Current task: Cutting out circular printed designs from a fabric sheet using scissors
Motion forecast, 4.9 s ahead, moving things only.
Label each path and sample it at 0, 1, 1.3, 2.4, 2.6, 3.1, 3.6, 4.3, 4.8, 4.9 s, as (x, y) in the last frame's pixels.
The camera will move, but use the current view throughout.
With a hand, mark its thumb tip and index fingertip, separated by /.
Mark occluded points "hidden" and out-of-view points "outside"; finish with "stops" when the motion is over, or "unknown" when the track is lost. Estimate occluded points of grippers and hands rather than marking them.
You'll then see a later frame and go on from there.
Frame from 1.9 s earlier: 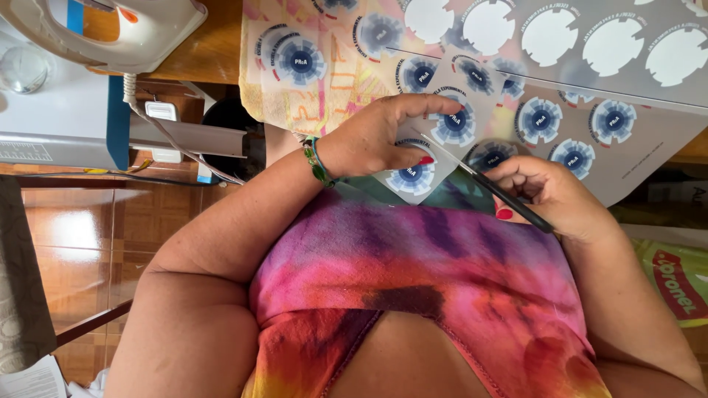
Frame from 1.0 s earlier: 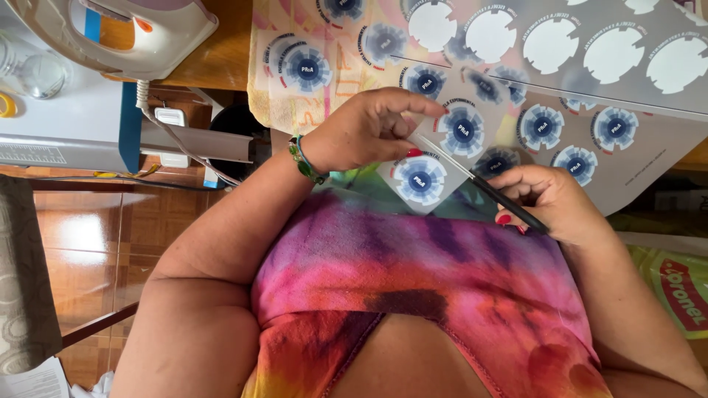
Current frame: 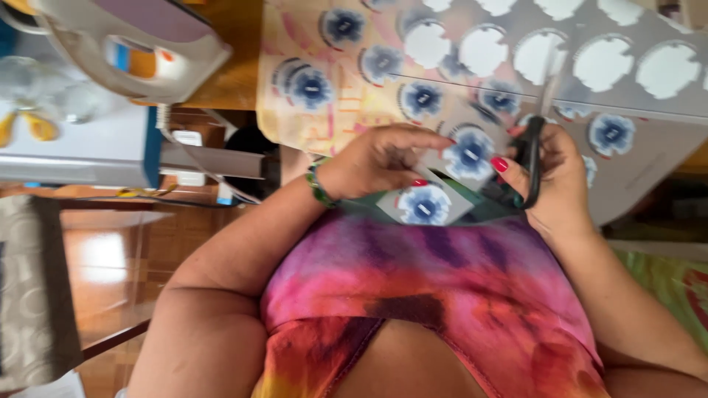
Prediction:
black-handled scissors: (533, 133) (525, 143) (509, 160) (481, 193) (480, 192) (479, 192) (475, 194) (547, 169) (545, 163) (540, 167)
cut square with one blue design: (424, 207) (308, 84) (308, 84) (308, 84) (308, 84) (308, 84) (308, 84) (308, 84) hidden hidden
cut square with one blue design: (469, 154) (461, 173) (450, 177) (407, 180) (408, 182) (407, 182) (416, 193) (411, 196) (310, 138) (305, 142)
cut square with one blue design: (487, 114) (476, 123) (471, 121) (453, 128) (454, 131) (453, 129) (467, 145) (460, 145) (321, 86) (317, 90)
left hand: (426, 185)/(450, 145) (403, 143)/(420, 122) (452, 167)/(468, 112) (419, 168)/(449, 122) (419, 169)/(451, 124) (419, 169)/(449, 123) (427, 181)/(461, 136) (420, 182)/(455, 135) (313, 119)/(316, 75) (309, 123)/(312, 78)
right hand: (500, 162)/(523, 136) (495, 180)/(521, 146) (480, 187)/(498, 151) (495, 220)/(479, 184) (496, 223)/(480, 185) (493, 224)/(480, 186) (487, 224)/(476, 186) (539, 224)/(525, 180) (528, 203)/(538, 162) (526, 208)/(538, 165)

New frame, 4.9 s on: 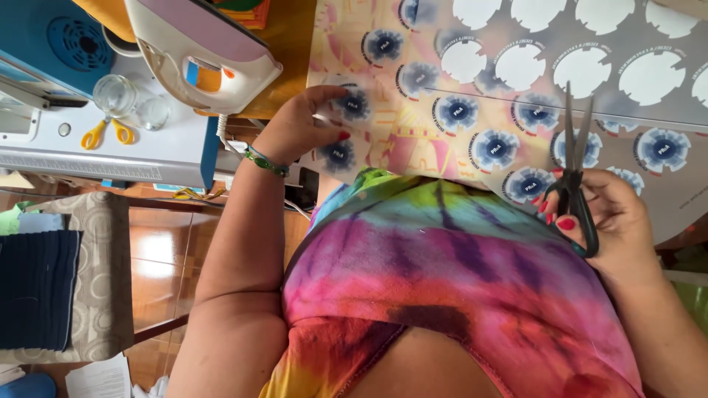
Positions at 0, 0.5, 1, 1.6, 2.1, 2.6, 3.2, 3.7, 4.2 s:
black-handled scissors: (572, 182) (567, 185) (604, 188) (585, 191) (583, 192) stops
cut square with one blue design: (338, 153) (328, 148) (363, 99) hidden hidden hidden hidden hidden hidden
stack of cut design squares: (345, 99) (345, 99) (362, 99) (361, 100) (360, 99) (360, 99) (346, 58) (355, 75) (364, 91)
left hand: (343, 135)/(348, 94) (320, 130)/(323, 80) (390, 108)/(375, 59) (363, 141)/(371, 59) (363, 138)/(375, 58) (364, 130)/(366, 70) (376, 71)/outside (378, 81)/(365, 31) (364, 114)/(404, 66)
right hand: (556, 223)/(570, 180) (554, 227)/(565, 183) (584, 227)/(590, 183) (572, 233)/(584, 189) (570, 236)/(581, 191) stops

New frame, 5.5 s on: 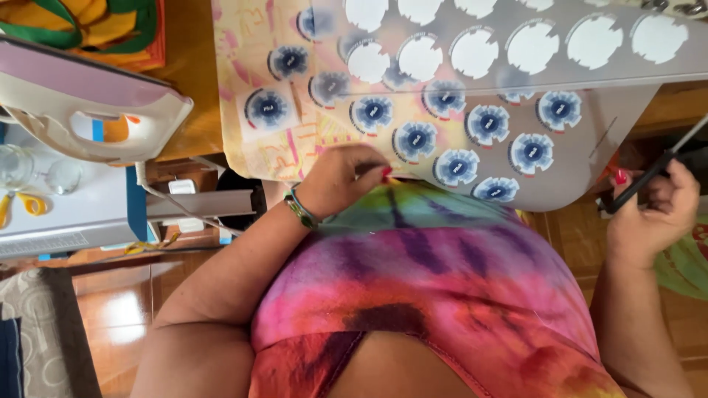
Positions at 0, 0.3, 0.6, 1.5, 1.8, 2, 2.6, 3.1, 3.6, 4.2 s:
black-handled scissors: (658, 168) (614, 173) (634, 171) (642, 175) (631, 173) (624, 169) (663, 156) (682, 174) (598, 208) (596, 209)
large translucent sheet of blue circular designs: (470, 94) (468, 90) (480, 90) (484, 93) (484, 93) (483, 92) (466, 92) (472, 95) (463, 90) (471, 102)
left hand: (389, 173)/(391, 174) (401, 181)/(413, 176) (404, 166)/(399, 166) (359, 61)/(373, 61) (351, 63)/(366, 72) (347, 78)/(365, 83) (439, 187)/(457, 186) (543, 156)/(577, 169) (542, 134)/(563, 135) (538, 158)/(546, 159)
right hand: (623, 172)/(668, 162) (583, 189)/(613, 173) (600, 184)/(621, 178) (599, 193)/(629, 184) (594, 190)/(613, 179) (591, 185)/(609, 173) (619, 172)/(644, 161) (651, 188)/(658, 180) (584, 241)/(588, 203) (578, 236)/(588, 208)

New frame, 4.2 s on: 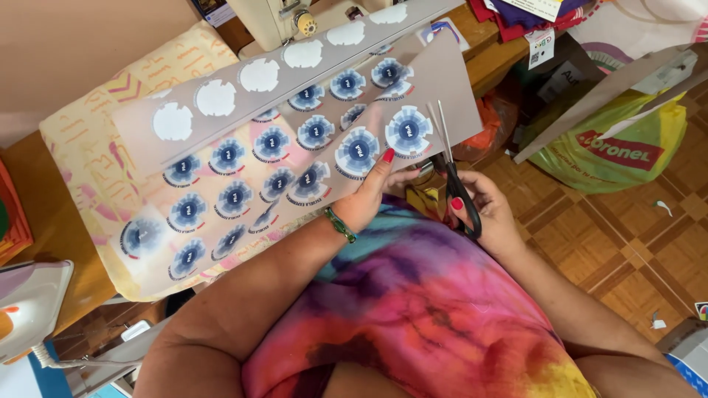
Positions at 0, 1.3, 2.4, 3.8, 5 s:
black-handled scissors: (452, 172) (467, 179) (451, 158) (437, 128) (423, 113)
large translucent sheet of blue circular designs: (299, 144) (295, 152) (286, 151) (282, 145) (274, 164)
left hand: (387, 157)/(404, 152) (422, 204)/(444, 224) (422, 217)/(449, 236) (409, 234)/(442, 255) (391, 275)/(409, 309)
right hand: (451, 201)/(449, 174) (464, 178)/(462, 199) (443, 160)/(441, 178) (427, 125)/(424, 148) (424, 117)/(415, 127)

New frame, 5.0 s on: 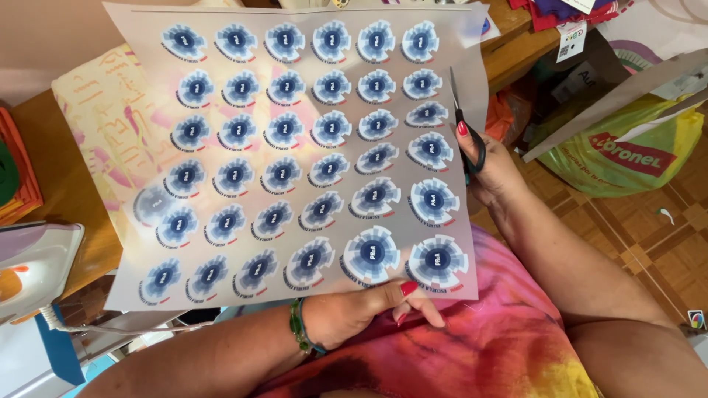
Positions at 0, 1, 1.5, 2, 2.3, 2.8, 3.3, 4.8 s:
black-handled scissors: (460, 122) (461, 95) (466, 84) (469, 81) (466, 78) (470, 67) (478, 69) (518, 106)
large translucent sheet of blue circular designs: (304, 153) (305, 164) (310, 166) (313, 169) (311, 170) (310, 166) (308, 166) (349, 164)
translucent offcut strip: hidden (479, 58) (479, 58) (479, 58) (479, 58) (482, 47) (491, 50) (505, 68)
left hand: (409, 290)/(420, 325) (400, 307)/(422, 354) (395, 309)/(416, 355) (392, 312)/(414, 360) (394, 311)/(412, 357) (386, 301)/(409, 343) (384, 289)/(404, 330) (295, 49)/(287, 23)
right hand: (461, 127)/(447, 134) (461, 97)/(445, 103) (465, 85)/(459, 106) (466, 78)/(472, 109) (463, 79)/(471, 107) (466, 72)/(469, 93) (460, 90)/(468, 80) (508, 86)/(513, 95)

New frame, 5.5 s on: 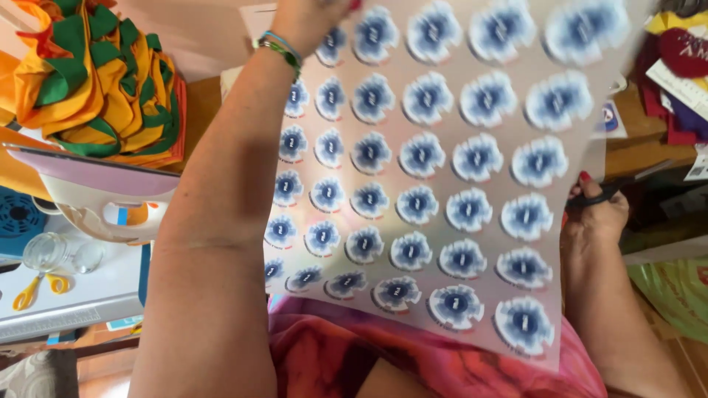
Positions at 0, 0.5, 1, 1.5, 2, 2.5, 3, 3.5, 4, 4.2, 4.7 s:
black-handled scissors: (606, 192) (608, 187) (618, 190) (591, 180) (501, 240) (449, 249) (434, 259) (406, 212) (390, 225) (398, 242) (523, 233)
large translucent sheet of blue circular designs: hidden hidden (371, 115) (359, 141) stops
translucent offcut strip: (593, 160) (589, 157) (592, 166) (539, 159) (369, 212) (383, 244) (343, 259) (342, 250) (328, 222) (282, 235) (221, 307)
right hand: (581, 174)/(593, 182) (582, 178)/(591, 199) (587, 192)/(597, 208) (529, 205)/(549, 193) (499, 268)/(490, 228) (462, 293)/(441, 245) (448, 302)/(435, 259) (374, 240)/(392, 210) (360, 244)/(382, 206) (366, 265)/(375, 233) (489, 206)/(483, 204)

